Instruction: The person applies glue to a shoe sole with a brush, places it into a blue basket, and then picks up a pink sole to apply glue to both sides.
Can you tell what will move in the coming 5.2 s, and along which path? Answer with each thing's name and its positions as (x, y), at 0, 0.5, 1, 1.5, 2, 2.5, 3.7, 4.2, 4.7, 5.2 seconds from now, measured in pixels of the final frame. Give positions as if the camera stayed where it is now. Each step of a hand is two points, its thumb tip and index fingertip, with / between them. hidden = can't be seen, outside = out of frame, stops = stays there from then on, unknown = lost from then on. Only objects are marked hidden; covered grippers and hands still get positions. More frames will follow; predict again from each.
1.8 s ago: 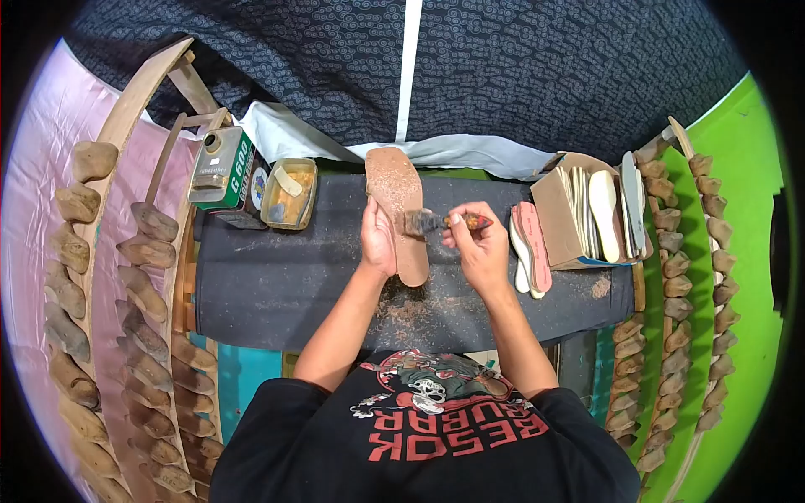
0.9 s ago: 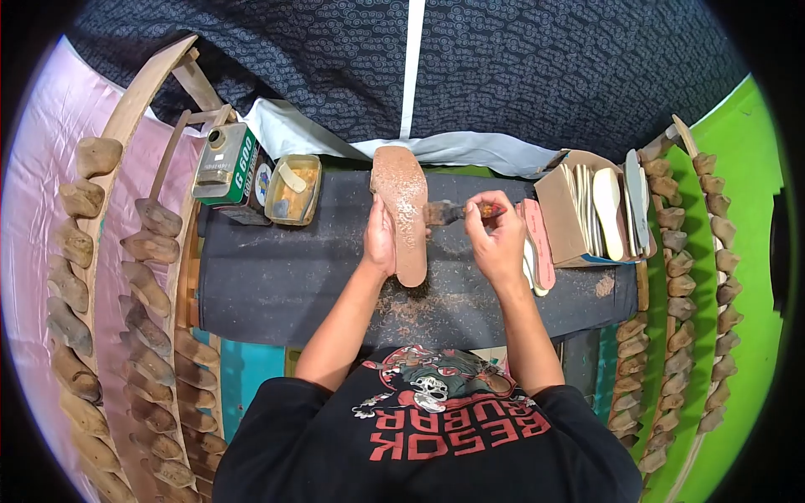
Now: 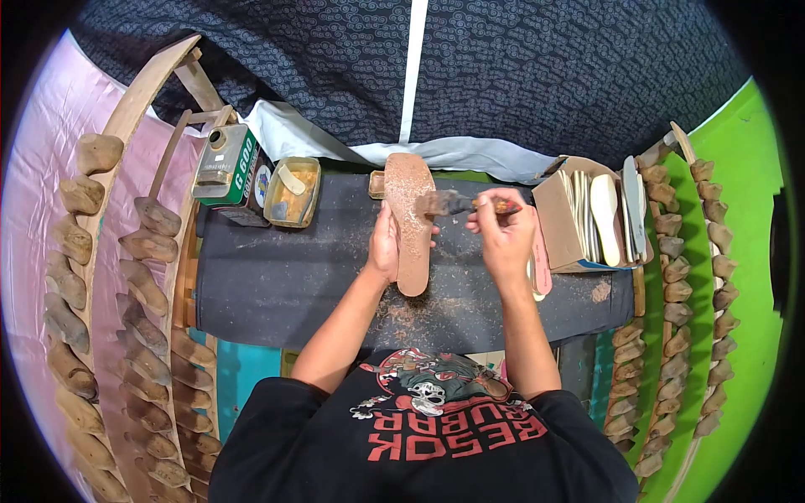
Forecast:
brown shoe sole with white underside: (411, 223) (414, 218) (408, 215) (404, 213) (400, 208) (398, 203) (372, 210) (346, 235) (370, 210) (396, 198)
glue brush: (463, 204) (444, 219) (459, 222) (459, 224) (452, 230) (454, 249) (457, 201) (419, 189) (431, 224) (441, 245)
left hand: (383, 201)/(422, 198) (386, 197)/(422, 189) (370, 194)/(401, 181) (372, 191)/(404, 178) (366, 186)/(403, 176) (367, 180)/(405, 174) (341, 191)/(379, 181) (313, 224)/(344, 208) (334, 194)/(379, 187) (359, 177)/(403, 173)
right hand: (481, 197)/(481, 197) (456, 213)/(457, 212) (473, 214)/(474, 214) (470, 218)/(474, 217) (463, 227)/(466, 227) (463, 243)/(466, 244) (473, 195)/(472, 195) (422, 186)/(426, 185) (449, 220)/(447, 213) (456, 241)/(457, 237)

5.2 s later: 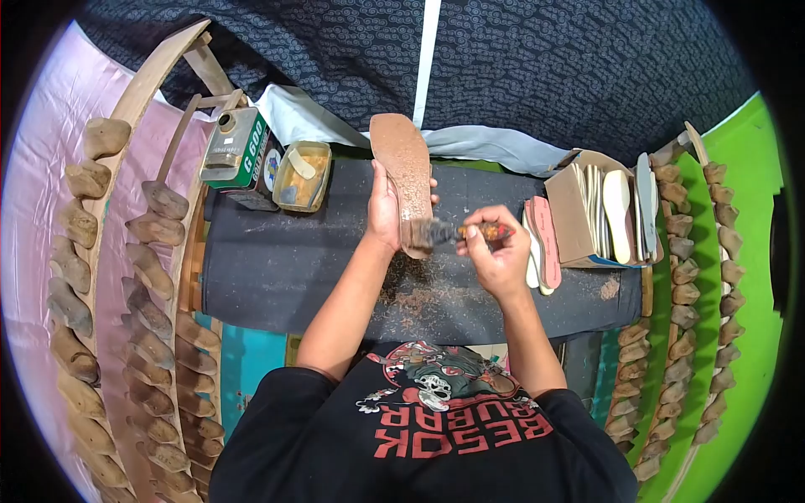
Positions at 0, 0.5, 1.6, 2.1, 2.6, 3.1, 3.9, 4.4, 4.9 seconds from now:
brown shoe sole with white underside: (407, 184) (417, 185) (413, 187) (420, 189) (441, 201) (424, 194) (433, 197) (444, 215) (445, 224)
glue brush: (453, 233) (464, 222) (489, 227) (472, 232) (478, 198) (466, 240) (484, 234) (480, 209) (475, 207)
left hand: (370, 161)/(416, 158) (382, 162)/(429, 163) (375, 163)/(424, 160) (385, 163)/(434, 166) (408, 172)/(454, 173) (390, 168)/(435, 169) (394, 171)/(440, 171) (414, 188)/(457, 189) (420, 199)/(461, 202)
right hand: (468, 229)/(469, 224) (482, 215)/(482, 214) (506, 216)/(508, 219) (491, 221)/(491, 217) (498, 195)/(498, 191) (482, 231)/(483, 232) (508, 223)/(508, 222) (494, 206)/(496, 205) (492, 198)/(492, 197)

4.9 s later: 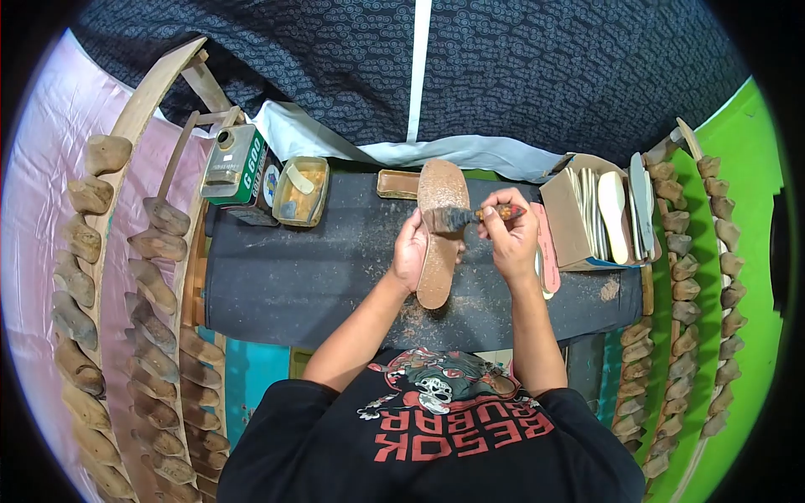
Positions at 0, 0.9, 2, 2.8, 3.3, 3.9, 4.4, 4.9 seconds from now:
brown shoe sole with white underside: (441, 234) (429, 244) (387, 260) (362, 252) (440, 287) (488, 264) (453, 277) (375, 386)
glue brush: (469, 216) (456, 225) (434, 176) (428, 187) stops
left hand: (417, 210)/(456, 212) (404, 223)/(443, 222) (362, 246)/(395, 240) (335, 238)/(375, 238) (424, 263)/(455, 283) (428, 243)/(461, 257) (388, 287)/(405, 278) (322, 421)/(331, 397)
right hand: (486, 207)/(486, 206) (471, 211)/(472, 214) (440, 172)/(443, 172) (453, 189)/(460, 191) (500, 226)/(452, 229) (552, 228)/(519, 226) (503, 228)/(479, 240) (400, 334)/(389, 336)

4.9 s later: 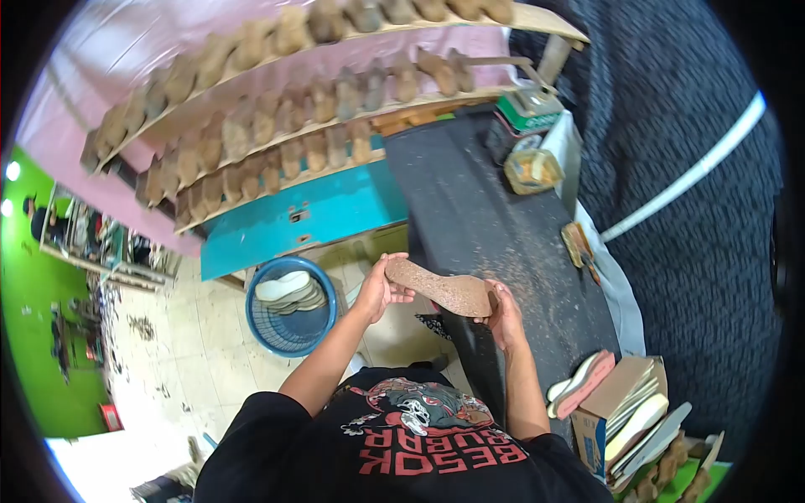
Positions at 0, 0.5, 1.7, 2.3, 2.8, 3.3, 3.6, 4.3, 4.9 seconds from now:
brown shoe sole with white underside: (440, 289) (312, 295) (264, 312) (278, 286) (285, 287) stops
left hand: (385, 255)/(407, 256) (247, 274)/(269, 276) (224, 308)/(238, 308) (258, 291)/(250, 283) (273, 299)/(265, 282) (283, 311)/(271, 287) (281, 305)/(270, 288) (280, 359)/(286, 345) (297, 318)/(304, 311)
right hand: (501, 285)/(486, 282) (349, 274)/(337, 285) (270, 302)/(273, 301) (295, 291)/(286, 284) (299, 288)/(294, 284) (296, 293)/(297, 288) (297, 303)/(293, 286) (360, 391)/(371, 385) (380, 409)/(387, 410)

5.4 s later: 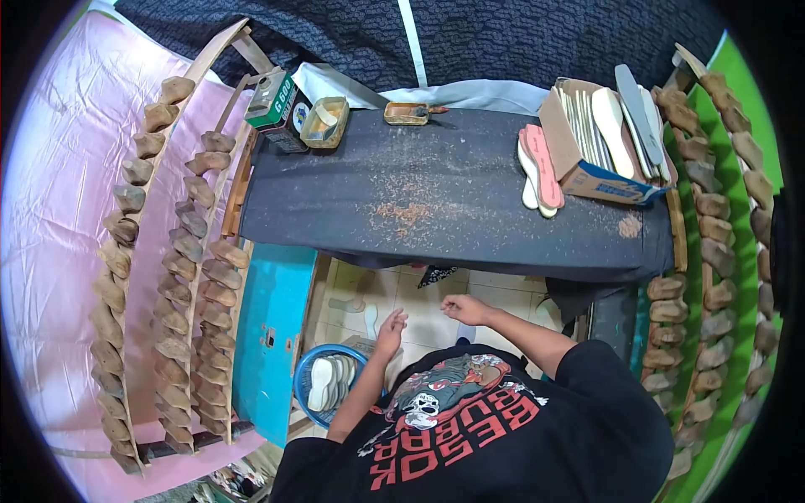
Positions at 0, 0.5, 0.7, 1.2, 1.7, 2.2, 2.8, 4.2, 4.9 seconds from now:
glue brush: (428, 111) (428, 111) (428, 111) (428, 111) (428, 111) (428, 111) (428, 111) (429, 107) (455, 107)
pink sole with printed lettering: (543, 166) (543, 166) (543, 166) (543, 166) (542, 165) (543, 166) (505, 161) (421, 182) (421, 169)
left hand: (400, 320)/(400, 310) (393, 235)/(400, 224) (388, 190)/(396, 180) (445, 188)/(457, 183) (529, 178)/(531, 164) (521, 175)/(523, 159) (494, 134)/(516, 146) (401, 160)/(429, 158) (400, 146)/(429, 145)
right hand: (448, 313)/(446, 309) (431, 242)/(424, 239) (450, 200)/(447, 197) (498, 187)/(505, 169) (541, 197)/(555, 178) (543, 201)/(557, 188) (495, 196)/(512, 183) (429, 94)/(428, 99) (463, 96)/(462, 97)

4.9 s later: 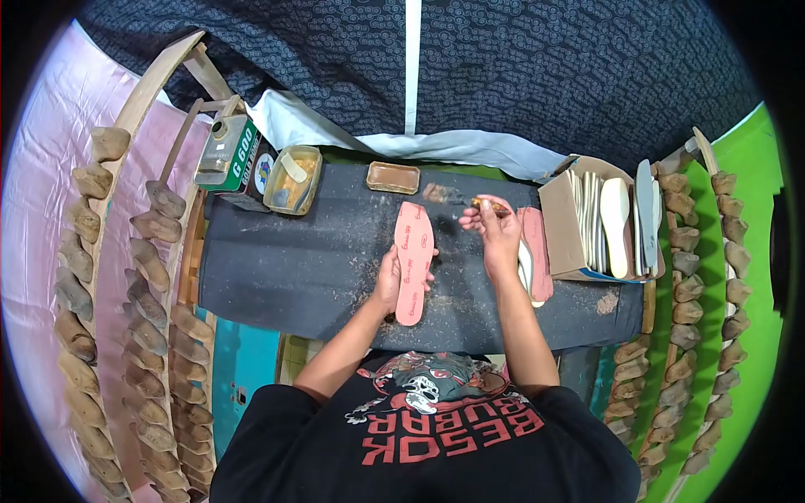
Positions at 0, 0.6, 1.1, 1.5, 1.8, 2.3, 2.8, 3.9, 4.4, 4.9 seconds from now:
glue brush: (463, 199) (459, 226) (464, 225) (453, 252) (471, 208) (461, 225) (454, 227) (473, 221) (471, 232) (463, 226)
pink sole with printed lettering: (413, 263) (424, 254) (428, 257) (426, 253) (436, 262) (431, 257) (426, 256) (415, 251) (418, 246) (421, 247)
left hand: (394, 245)/(427, 242) (406, 236)/(441, 243) (410, 240)/(445, 242) (408, 237)/(442, 241) (419, 241)/(455, 242) (413, 239)/(449, 242) (407, 236)/(443, 239) (397, 230)/(435, 232) stops
right hand: (483, 201)/(478, 196) (471, 228)/(470, 221) (473, 226)/(474, 222) (461, 249)/(461, 246) (488, 209)/(487, 207) (473, 223)/(473, 219) (466, 226)/(468, 224) (485, 216)/(485, 216) (480, 231)/(485, 228) (469, 226)/(476, 223)

